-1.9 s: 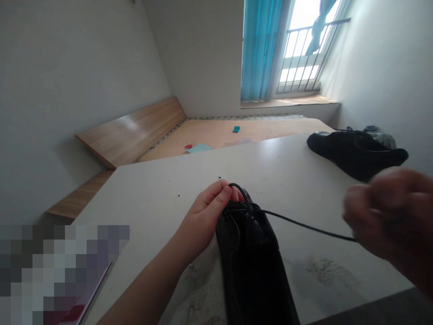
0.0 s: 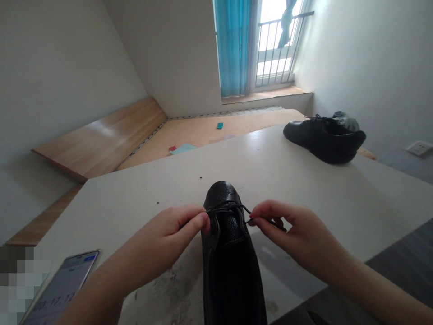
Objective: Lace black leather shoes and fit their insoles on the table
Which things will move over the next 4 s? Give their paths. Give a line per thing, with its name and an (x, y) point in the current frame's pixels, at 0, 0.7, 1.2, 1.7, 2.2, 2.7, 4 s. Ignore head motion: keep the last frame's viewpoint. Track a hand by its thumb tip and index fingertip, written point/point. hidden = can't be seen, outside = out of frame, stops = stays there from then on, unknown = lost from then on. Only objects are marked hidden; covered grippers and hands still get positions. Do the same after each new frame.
black leather shoe: (230, 250) (234, 260) (237, 264) (225, 262) (210, 265) (228, 255) (230, 258)
black shoelace: (229, 207) (239, 215) (239, 214) (218, 210) (208, 216) (213, 214) (209, 213)
left hand: (211, 217)/(204, 239) (238, 227)/(237, 225) (239, 226)/(240, 232) (211, 199)/(209, 223) (194, 194)/(177, 228) (203, 232)/(200, 249) (203, 227)/(195, 240)
right hand: (256, 219)/(250, 224) (246, 220)/(251, 228) (244, 222)/(241, 214) (232, 226)/(225, 220) (219, 153)/(222, 185) (220, 214)/(237, 224) (212, 220)/(219, 233)

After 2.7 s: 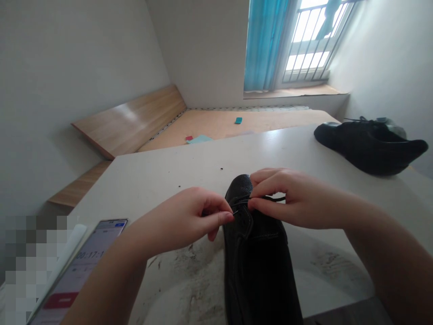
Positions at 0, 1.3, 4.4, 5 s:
black leather shoe: (258, 246) (259, 250) (252, 268) (259, 255)
black shoelace: (243, 204) (238, 203) hidden (251, 169)
left hand: (232, 219)/(226, 235) (231, 214)/(222, 225) (260, 239)/(271, 200) (258, 194)/(263, 212)
right hand: (251, 205)/(268, 217) (241, 209)/(246, 223) unknown

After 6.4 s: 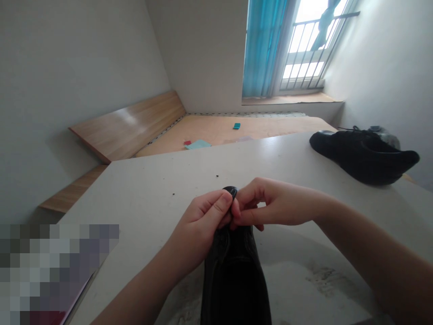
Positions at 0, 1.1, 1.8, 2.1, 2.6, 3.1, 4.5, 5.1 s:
black leather shoe: (235, 253) (231, 259) (229, 260) (232, 260) (232, 263) (231, 262) (232, 260) (232, 264)
black shoelace: (233, 196) (231, 198) (233, 212) (223, 203) (224, 208) (236, 199) (234, 220) (236, 224)
left hand: (235, 192)/(230, 223) (239, 199)/(228, 227) (238, 191)/(241, 201) (237, 201)/(248, 204) (229, 199)/(248, 187) (226, 202)/(243, 192) (229, 232)/(218, 241) (226, 217)/(218, 243)
right hand: (233, 223)/(239, 228) (222, 186)/(229, 189) (238, 231)/(246, 234) (223, 221)/(235, 221) (230, 209)/(227, 214) (232, 179)/(236, 187) (242, 229)/(258, 235) (262, 230)/(266, 242)

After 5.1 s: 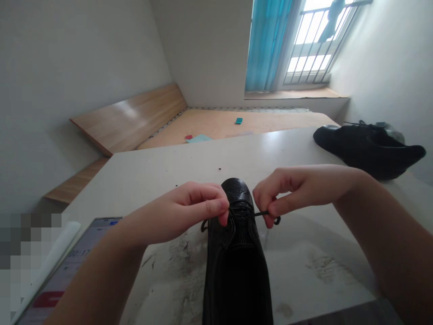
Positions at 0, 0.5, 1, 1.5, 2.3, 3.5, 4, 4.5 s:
black leather shoe: (237, 248) (237, 247) (236, 248) (237, 250) (244, 247) (246, 245) (246, 244) (243, 242)
black shoelace: (241, 211) (249, 206) (244, 201) (242, 202) (239, 192) (234, 188) stops
left hand: (232, 205)/(224, 229) (238, 205)/(238, 214) (239, 208)/(242, 214) (241, 203)/(243, 204) (239, 189)/(239, 193) (242, 191)/(240, 199) (240, 187)/(240, 195) (240, 189)/(238, 192)
right hand: (267, 217)/(270, 229) (269, 210)/(263, 222) (257, 209)/(246, 214) (250, 214)/(243, 213) (239, 195)/(232, 194) (236, 194)/(240, 190) (240, 193)/(240, 198) (236, 192)/(238, 196)

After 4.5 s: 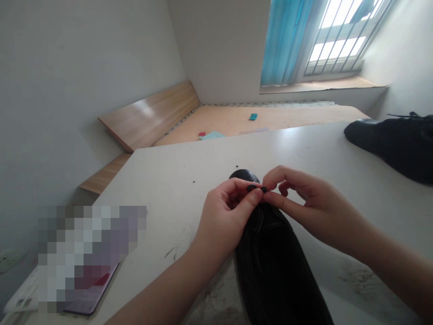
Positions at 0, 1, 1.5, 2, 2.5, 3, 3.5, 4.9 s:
black leather shoe: (273, 246) (271, 248) (271, 250) (269, 250) (276, 250) (280, 240) stops
black shoelace: (260, 189) (254, 192) (262, 194) (263, 189) (265, 190) (271, 193) (262, 198) (264, 192)
left hand: (268, 189)/(265, 192) (269, 194)/(269, 195) (266, 197)/(272, 192) (266, 199)/(274, 199) (268, 200)/(274, 203) (251, 204)/(254, 212) (252, 206)/(253, 210) (238, 205)/(230, 215)

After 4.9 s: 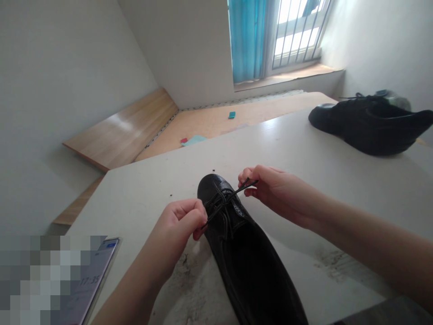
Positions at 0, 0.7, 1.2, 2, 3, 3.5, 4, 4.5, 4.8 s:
black leather shoe: (244, 246) (242, 254) (246, 250) (344, 140) (348, 139) stops
black leather shoe: (369, 125) (369, 125) (369, 125) (369, 125) (404, 109) outside hidden (240, 223) (243, 226)
black shoelace: (226, 199) (225, 197) (227, 196) (376, 91) (344, 106) stops
left hand: (205, 217)/(197, 230) (203, 196)/(204, 197) (202, 195)/(209, 197) (213, 200)/(214, 197) unknown
right hand: (244, 178)/(246, 185) (268, 206)/(259, 200) (250, 305)/(277, 314) (369, 135)/(379, 141) (381, 139)/(397, 113) outside (428, 200)/(422, 171) (247, 303)/(269, 269) (244, 187)/(256, 177)

